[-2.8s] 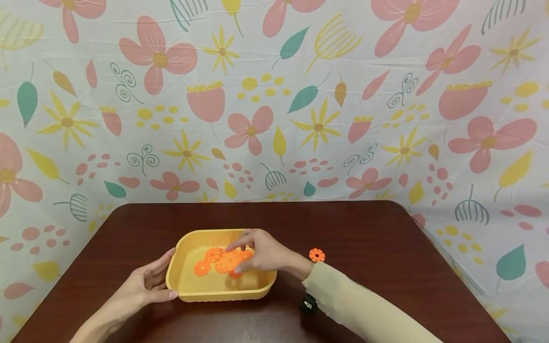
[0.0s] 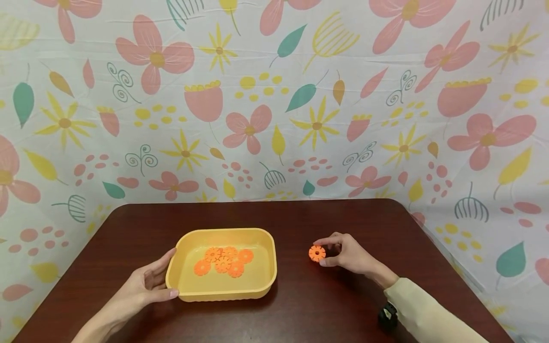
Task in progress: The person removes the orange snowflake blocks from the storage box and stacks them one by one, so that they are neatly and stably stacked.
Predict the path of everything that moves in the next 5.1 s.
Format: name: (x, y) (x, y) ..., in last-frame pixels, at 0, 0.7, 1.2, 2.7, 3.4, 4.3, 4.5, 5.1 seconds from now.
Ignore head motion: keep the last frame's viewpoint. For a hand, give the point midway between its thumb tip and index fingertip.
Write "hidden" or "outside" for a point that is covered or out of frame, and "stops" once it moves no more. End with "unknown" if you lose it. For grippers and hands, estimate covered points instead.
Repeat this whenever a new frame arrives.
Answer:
right hand: (326, 254) (327, 254) (326, 255) (325, 254) (314, 251) (276, 252) (267, 255) (240, 263)

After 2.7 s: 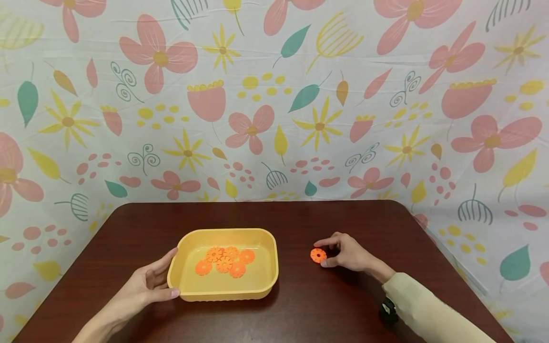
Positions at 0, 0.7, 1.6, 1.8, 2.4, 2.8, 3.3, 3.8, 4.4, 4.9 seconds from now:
right hand: (326, 255) (316, 252) (278, 253) (268, 255) (242, 264) (235, 262) (232, 263) (233, 265) (233, 266) (232, 270)

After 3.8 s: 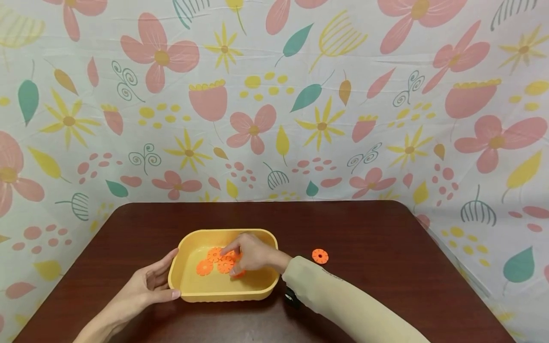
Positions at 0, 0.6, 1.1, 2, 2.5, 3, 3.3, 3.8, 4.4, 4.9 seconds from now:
orange snowflake block: (225, 267) (225, 267) (225, 271) (223, 273) (223, 273) (224, 273) (224, 273) (223, 270) (234, 260) (251, 254)
right hand: (234, 266) (235, 267) (233, 270) (233, 274) (233, 273) (233, 274) (233, 274) (233, 271) (244, 262) (259, 255)

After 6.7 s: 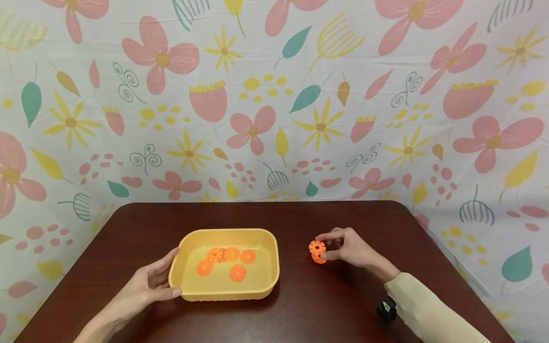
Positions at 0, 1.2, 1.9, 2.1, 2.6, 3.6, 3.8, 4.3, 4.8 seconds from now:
right hand: (327, 249) (330, 255) (329, 256) (329, 255) (329, 255) (289, 253) (280, 255) (259, 262) (249, 267)

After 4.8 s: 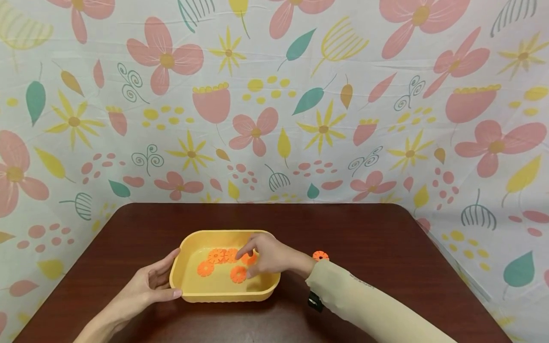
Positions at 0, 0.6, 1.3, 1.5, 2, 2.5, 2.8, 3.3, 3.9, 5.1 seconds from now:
orange snowflake block: (238, 274) (238, 274) (238, 274) (238, 275) (233, 275) (231, 275) (230, 276) (231, 276) (229, 274) (238, 261)
right hand: (250, 269) (247, 274) (248, 275) (247, 276) (240, 277) (241, 276) (241, 277) (242, 276) (237, 276) (247, 263)

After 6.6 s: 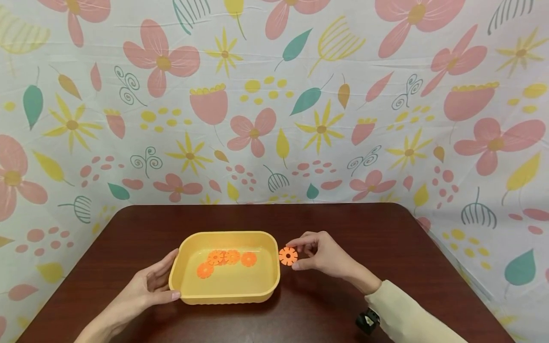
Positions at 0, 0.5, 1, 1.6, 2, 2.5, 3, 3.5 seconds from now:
orange snowflake block: (288, 255) (304, 256) (316, 255) stops
right hand: (297, 258) (313, 257) (325, 257) (334, 256) (334, 256) stops

